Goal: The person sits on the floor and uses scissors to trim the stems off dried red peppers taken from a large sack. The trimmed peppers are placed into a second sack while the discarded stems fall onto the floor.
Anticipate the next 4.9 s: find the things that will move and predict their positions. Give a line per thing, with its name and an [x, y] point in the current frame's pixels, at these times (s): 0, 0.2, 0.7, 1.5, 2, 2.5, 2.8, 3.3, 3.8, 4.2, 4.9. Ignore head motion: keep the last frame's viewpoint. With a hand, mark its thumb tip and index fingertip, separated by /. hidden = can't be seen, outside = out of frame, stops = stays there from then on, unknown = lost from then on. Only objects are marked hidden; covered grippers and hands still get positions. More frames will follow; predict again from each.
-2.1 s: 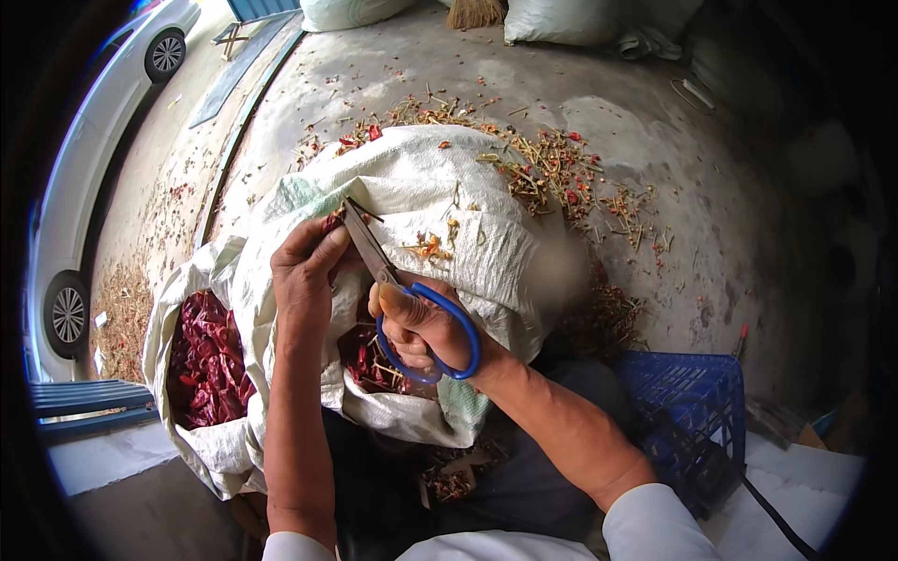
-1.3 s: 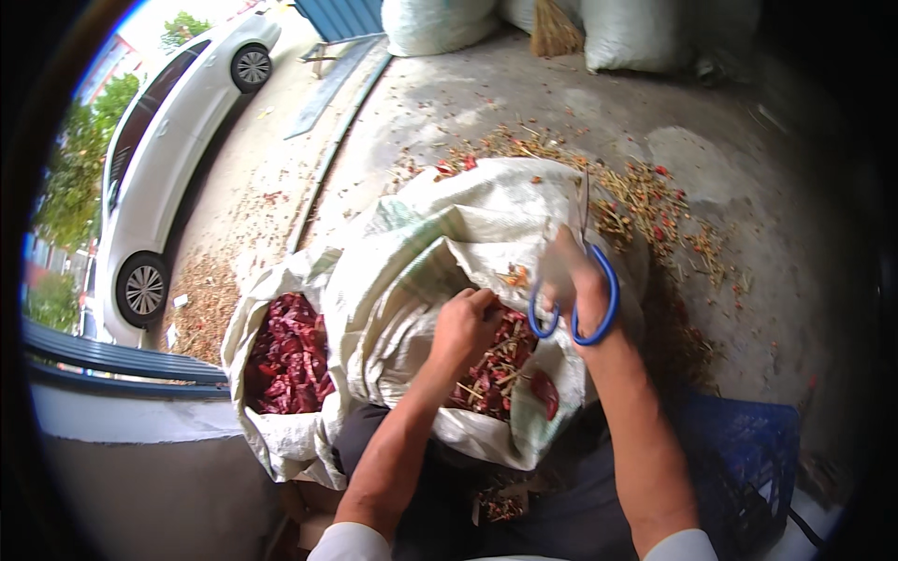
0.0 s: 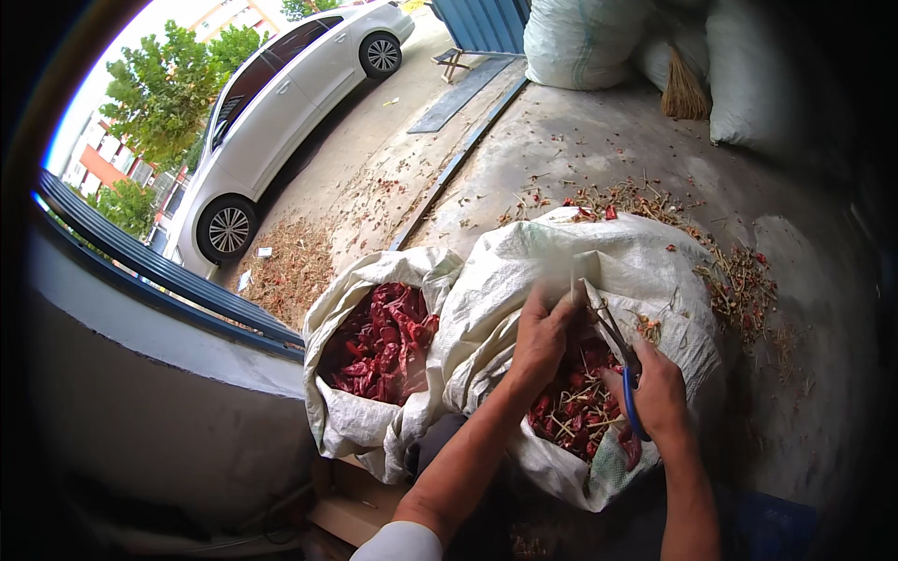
blue-handled scissors: [623, 362] [624, 355] [609, 359] [628, 358] [636, 360] [725, 333] [701, 327] [689, 331] [650, 334] [654, 330] [643, 335]
handful of dried red peppers: [572, 309] [557, 302] [551, 306] [583, 313] [596, 308] [574, 321] [563, 329] [565, 336] [567, 343] [567, 346] [567, 352]
left hand: [577, 291]/[577, 286] [571, 299]/[569, 293] [564, 299]/[566, 298] [603, 309]/[602, 312] [609, 312]/[609, 306] [577, 320]/[582, 303] [574, 333]/[579, 322] [558, 383]/[567, 365] [580, 352]/[578, 343] [566, 393]/[573, 381] [578, 347]/[577, 348]
right hand: [615, 371]/[633, 352] [602, 361]/[631, 359] [600, 371]/[627, 362] [605, 360]/[632, 361] [613, 359]/[621, 368] [755, 302]/[721, 300] [705, 297]/[677, 310] [693, 297]/[668, 319] [623, 335]/[630, 343] [628, 327]/[635, 337] [615, 341]/[628, 344]

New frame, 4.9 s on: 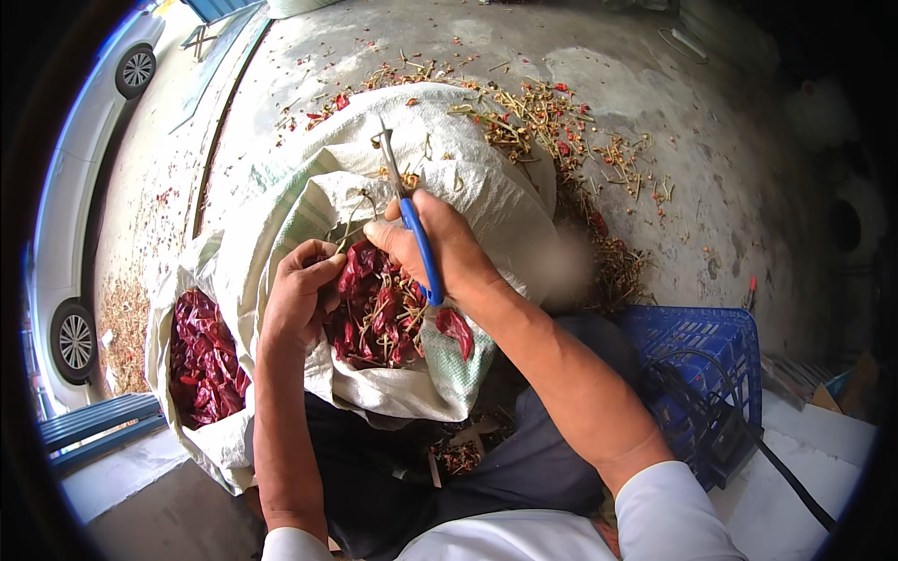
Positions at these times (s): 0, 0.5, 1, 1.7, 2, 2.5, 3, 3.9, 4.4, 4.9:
blue-handled scissors: [407, 208] [411, 208] [396, 218] [367, 240] [406, 221] [410, 206] [391, 220] [396, 206] [368, 234] [412, 186]
handful of dried red peppers: [331, 269] [347, 263] [285, 245] [344, 244] [371, 251] [363, 244] [359, 256] [347, 244] [298, 236] [355, 253]
left hand: [341, 257]/[340, 259] [360, 283]/[359, 224] [313, 242]/[311, 234] [357, 264]/[359, 240] [373, 255]/[372, 235] [368, 251]/[358, 222] [359, 255]/[360, 241] [356, 255]/[353, 232] [313, 233]/[308, 223] [362, 262]/[354, 249]
right hand: [372, 231]/[396, 225] [375, 228]/[390, 218] [353, 225]/[375, 243] [336, 256]/[382, 262] [373, 230]/[381, 231] [375, 224]/[389, 205] [369, 244]/[375, 219] [369, 230]/[373, 211] [352, 254]/[372, 226] [374, 204]/[392, 194]

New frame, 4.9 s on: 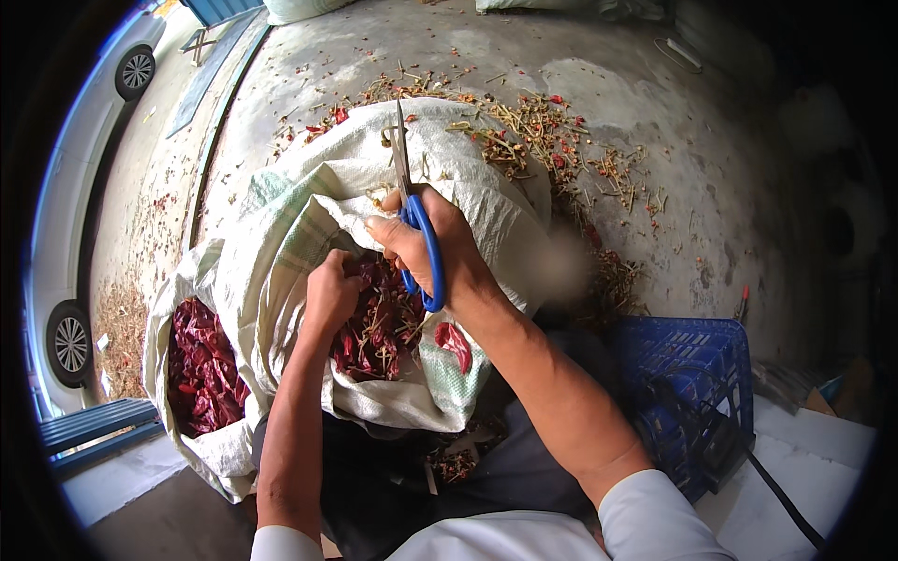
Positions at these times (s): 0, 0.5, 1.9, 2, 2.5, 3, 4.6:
blue-handled scissors: [411, 205] [420, 204] [354, 274] [352, 274] [364, 262] [352, 275] [434, 190]
handful of dried red peppers: [352, 266] hidden [283, 265] [282, 268] [299, 244] [292, 251] hidden
left hand: [359, 276]/[351, 262] [369, 289]/[370, 281] [261, 245]/[275, 239] [261, 245]/[276, 239] [299, 230]/[307, 227] [286, 233]/[296, 233] [345, 351]/[342, 335]
right hand: [375, 223]/[391, 211] [385, 220]/[400, 210] [359, 284]/[370, 255] [361, 280]/[368, 253] [352, 274]/[375, 258] [325, 283]/[341, 304] [391, 179]/[406, 203]

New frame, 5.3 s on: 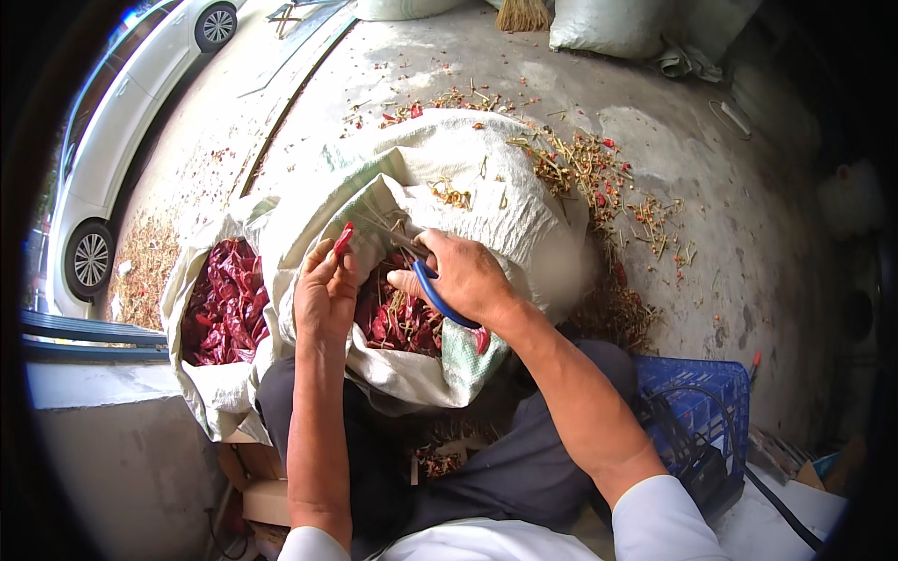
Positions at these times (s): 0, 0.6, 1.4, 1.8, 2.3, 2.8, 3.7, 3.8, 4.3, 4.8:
blue-handled scissors: [418, 262] [404, 270] [431, 226] [430, 241] [403, 251] [412, 247] [411, 252] [413, 252] [387, 247] [371, 256]
handful of dried red peppers: [342, 241] [356, 252] [364, 290] [335, 219] [352, 223] [361, 216] [357, 205] [361, 205] [348, 206] [328, 211]
left hand: [331, 253]/[333, 243] [364, 253]/[369, 249] [371, 301]/[365, 287] [331, 215]/[331, 194] [349, 220]/[354, 211] [377, 225]/[372, 209] [365, 215]/[367, 217] [365, 216]/[366, 217] [346, 220]/[341, 225] [331, 228]/[333, 237]
right hand: [395, 278]/[431, 260] [382, 283]/[417, 261] [401, 233]/[437, 232] [409, 256]/[444, 250] [392, 262]/[423, 248] [396, 254]/[428, 247] [387, 246]/[397, 273] [390, 243]/[400, 275] [365, 236]/[378, 270] [357, 241]/[351, 279]

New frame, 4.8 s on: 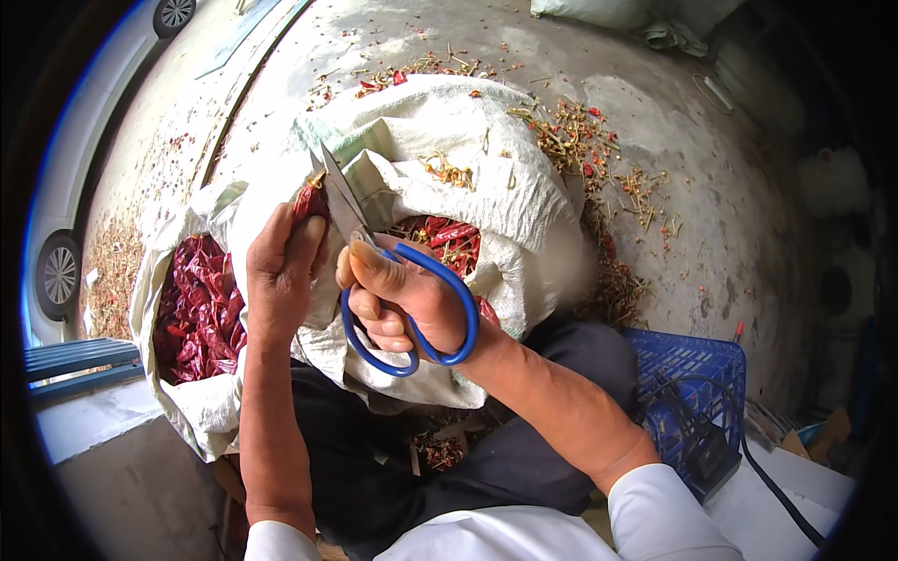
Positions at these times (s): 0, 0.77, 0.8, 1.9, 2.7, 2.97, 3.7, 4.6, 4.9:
blue-handled scissors: [376, 259] [394, 245] [393, 243] [401, 250] [398, 252] [403, 250] [413, 256] [546, 165] [535, 156]
handful of dried red peppers: [310, 201] [327, 220] [326, 220] [320, 202] [323, 219] [332, 227] [341, 202] hidden hidden
left hand: [316, 221]/[319, 232] [318, 197]/[330, 198] [318, 198]/[330, 199] [322, 202]/[333, 195] [322, 215]/[339, 217] [345, 217]/[346, 219] [339, 201]/[348, 192] [377, 251]/[384, 244] [367, 249]/[373, 237]
right hand: [360, 244]/[351, 287] [367, 260]/[416, 242] [368, 261]/[416, 243] [378, 261]/[382, 282] [371, 284]/[419, 247] [378, 274]/[420, 248] [401, 238]/[393, 283] [555, 120]/[511, 147] [533, 115]/[498, 150]

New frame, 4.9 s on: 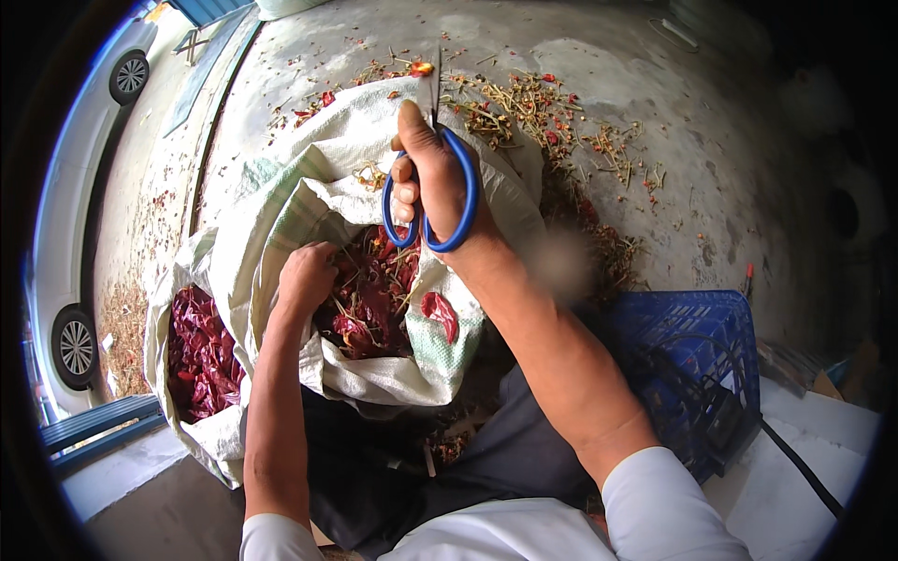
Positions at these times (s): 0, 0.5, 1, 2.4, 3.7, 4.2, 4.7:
blue-handled scissors: [432, 147] [398, 160] [384, 170] [391, 166] [429, 153] [422, 160] [368, 208]
handful of dried red peppers: hidden [327, 279] [307, 264] [329, 254] [273, 251] stops
left hand: [334, 269]/[339, 257] [331, 286]/[328, 274] [312, 269]/[305, 256] [336, 264]/[333, 255] [287, 224]/[284, 232] [353, 289]/[354, 277] [284, 235]/[287, 217]
right hand: [410, 109]/[399, 152] [368, 128]/[375, 172] [345, 149]/[364, 191] [351, 151]/[369, 192] [431, 106]/[398, 141] [418, 115]/[389, 153] [330, 219]/[364, 223]

